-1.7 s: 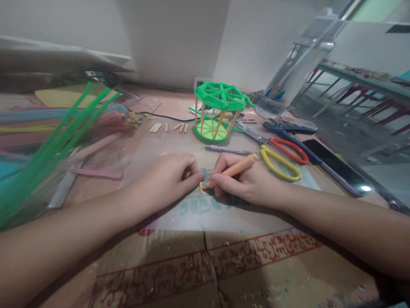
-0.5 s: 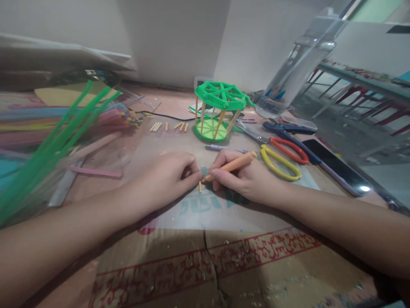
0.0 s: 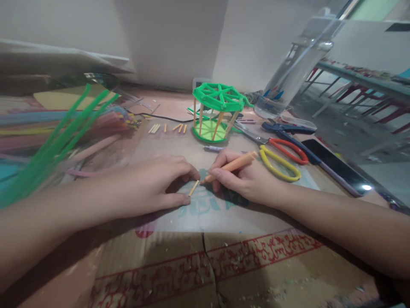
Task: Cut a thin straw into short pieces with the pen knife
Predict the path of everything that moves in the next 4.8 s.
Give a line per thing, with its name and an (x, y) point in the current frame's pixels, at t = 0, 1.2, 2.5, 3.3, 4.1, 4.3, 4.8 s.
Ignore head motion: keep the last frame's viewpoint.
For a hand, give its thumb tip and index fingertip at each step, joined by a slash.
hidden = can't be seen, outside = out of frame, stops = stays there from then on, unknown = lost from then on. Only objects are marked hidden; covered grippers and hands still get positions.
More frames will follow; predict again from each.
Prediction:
short thin orange stick: (193, 188) (201, 185) (203, 184) (200, 185) (198, 185) stops
left hand: (190, 196)/(195, 183) (201, 192)/(195, 184) (203, 191)/(197, 182) (202, 191)/(194, 185) (198, 192)/(191, 187) (196, 193)/(187, 191) (197, 193)/(187, 191)
right hand: (204, 174)/(214, 177) (205, 173)/(215, 177) (208, 168)/(217, 174) (206, 171)/(214, 173) (201, 176)/(212, 175) (201, 181)/(212, 179) (201, 190)/(213, 185)

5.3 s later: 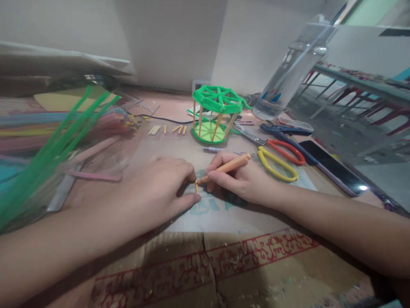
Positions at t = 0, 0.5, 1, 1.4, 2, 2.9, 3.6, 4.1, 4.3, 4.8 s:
left hand: (196, 195)/(187, 191) (204, 195)/(193, 190) (203, 195)/(195, 189) (202, 195)/(195, 189) (202, 195)/(194, 190) (201, 190)/(196, 185) stops
right hand: (202, 176)/(212, 176) (205, 175)/(218, 177) (205, 168)/(216, 173) (205, 170)/(217, 173) (204, 169)/(216, 173) (205, 165)/(215, 171) (204, 168)/(217, 173) (206, 163)/(215, 170) (205, 164)/(215, 169) (203, 172)/(217, 174)

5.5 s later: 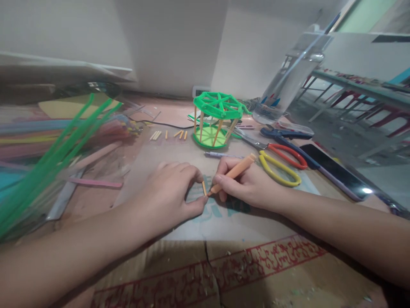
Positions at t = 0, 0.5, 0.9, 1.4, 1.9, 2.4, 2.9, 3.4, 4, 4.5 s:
left hand: (202, 195)/(195, 190) (201, 197)/(197, 190) (202, 195)/(197, 189) (202, 195)/(198, 189) (202, 195)/(197, 189) (202, 195)/(197, 190) (203, 195)/(197, 190) (205, 182)/(196, 190) (209, 182)/(196, 189) (210, 181)/(196, 189)
right hand: (206, 184)/(221, 184) (209, 179)/(221, 182) (205, 183)/(221, 184) (206, 174)/(218, 177) (205, 174)/(218, 178) (205, 173)/(217, 177) (206, 179)/(220, 181) (206, 181)/(221, 182) (206, 185)/(221, 184) (207, 186)/(221, 185)

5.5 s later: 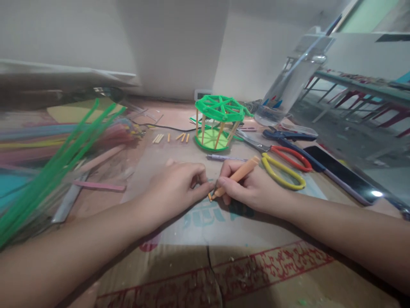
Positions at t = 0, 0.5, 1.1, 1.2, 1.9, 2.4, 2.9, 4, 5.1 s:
short thin orange stick: (210, 197) (210, 197) (207, 197) (207, 197) (207, 197) (205, 197) (205, 197) (203, 193) (202, 195)
left hand: (213, 185)/(198, 192) (211, 185)/(198, 192) (208, 185)/(197, 193) (208, 185)/(196, 193) (207, 185)/(197, 194) (207, 185)/(196, 193) (206, 186)/(196, 194) (205, 202)/(199, 193) (203, 203)/(197, 193)
right hand: (208, 188)/(225, 187) (208, 187)/(226, 187) (207, 190)/(222, 190) (207, 191)/(223, 192) (207, 194)/(223, 192) (208, 193)/(221, 194) (208, 190)/(220, 192) (210, 181)/(216, 183) (208, 183)/(216, 185)

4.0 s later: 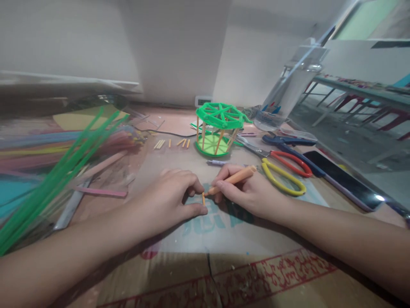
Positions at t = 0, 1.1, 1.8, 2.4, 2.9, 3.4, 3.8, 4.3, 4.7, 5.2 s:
orange pen-shaped tool: (233, 179) (231, 181) (232, 182) (232, 185) (235, 178) (235, 175) (233, 175) (250, 163) (239, 176) (235, 177)
short thin orange stick: (204, 198) (202, 200) (202, 200) (201, 200) (201, 198) (178, 142) (170, 144) stops
short thin pale stick: (161, 145) (161, 145) (161, 145) (161, 145) (161, 145) (161, 144) (160, 143) (201, 192) (210, 204) (208, 202)
left hand: (206, 208)/(200, 198) (203, 208)/(197, 198) (203, 209)/(197, 198) (200, 208)/(192, 201) (197, 204)/(192, 196) (175, 146)/(176, 139) (157, 148)/(166, 144) (201, 194)/(196, 185) (210, 214)/(207, 195) (209, 212)/(206, 198)
right hand: (210, 187)/(217, 189) (208, 189)/(216, 191) (209, 193)/(217, 193) (208, 197)/(217, 196) (211, 183)/(220, 188) (212, 175)/(220, 184) (211, 176)/(219, 187) (231, 155)/(234, 169) (217, 177)/(225, 185) (215, 180)/(223, 186)

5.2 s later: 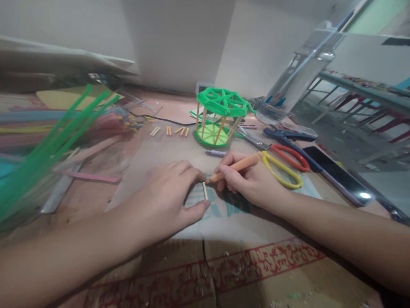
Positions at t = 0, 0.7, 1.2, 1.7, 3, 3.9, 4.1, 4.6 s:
left hand: (205, 201)/(203, 187) (203, 197)/(200, 187) (203, 197)/(200, 186) (205, 193)/(201, 188) (204, 183)/(201, 190) (203, 183)/(200, 189) (203, 182)/(200, 189) (202, 198)/(206, 187)
right hand: (214, 169)/(221, 176) (213, 171)/(219, 179) (212, 174)/(220, 181) (210, 186)/(223, 187) (208, 184)/(220, 187) (209, 176)/(219, 182) (208, 180)/(219, 184) (212, 174)/(219, 181)

